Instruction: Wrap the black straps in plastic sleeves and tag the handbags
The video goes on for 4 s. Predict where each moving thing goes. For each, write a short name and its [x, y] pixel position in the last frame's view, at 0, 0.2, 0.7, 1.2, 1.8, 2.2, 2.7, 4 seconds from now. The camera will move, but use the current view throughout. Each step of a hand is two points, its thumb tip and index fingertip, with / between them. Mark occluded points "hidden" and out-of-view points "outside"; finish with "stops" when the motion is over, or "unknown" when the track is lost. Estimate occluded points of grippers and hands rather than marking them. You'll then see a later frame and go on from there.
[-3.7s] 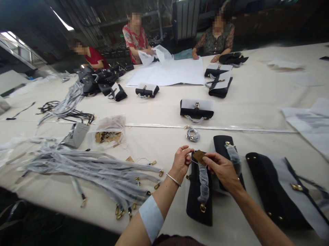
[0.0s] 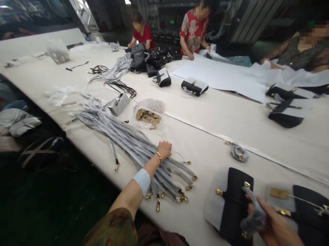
black handbag with wrapped handle: [245, 191] [239, 208] stops
brown hang tag with string: [169, 152] [167, 150] [184, 191] [191, 210] [234, 199] [243, 196] [236, 179] [252, 177]
left hand: [172, 153]/[170, 151] [171, 151]/[169, 150] [195, 187]/[191, 182] [201, 186]/[196, 179] [233, 198]/[240, 199] [246, 194]/[243, 198] [234, 171]/[231, 176] [256, 186]/[252, 173]

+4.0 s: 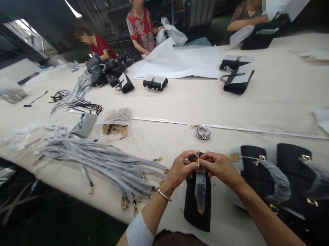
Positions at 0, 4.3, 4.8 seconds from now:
black handbag with wrapped handle: [155, 83] [188, 159] [188, 157]
left hand: [199, 165]/[199, 153] [185, 146]/[186, 147] [131, 143]/[132, 141]

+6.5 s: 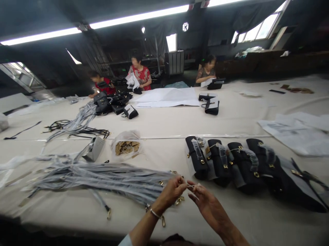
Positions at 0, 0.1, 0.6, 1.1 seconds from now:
brown hang tag with string: [188, 187] [197, 190] [190, 149] [191, 146]
left hand: [187, 185]/[185, 187] [193, 186]/[190, 187] [190, 151]/[192, 150] [191, 145]/[192, 148]
right hand: [198, 186]/[195, 189] [208, 183]/[205, 190] [203, 151]/[202, 152] [194, 148]/[196, 150]

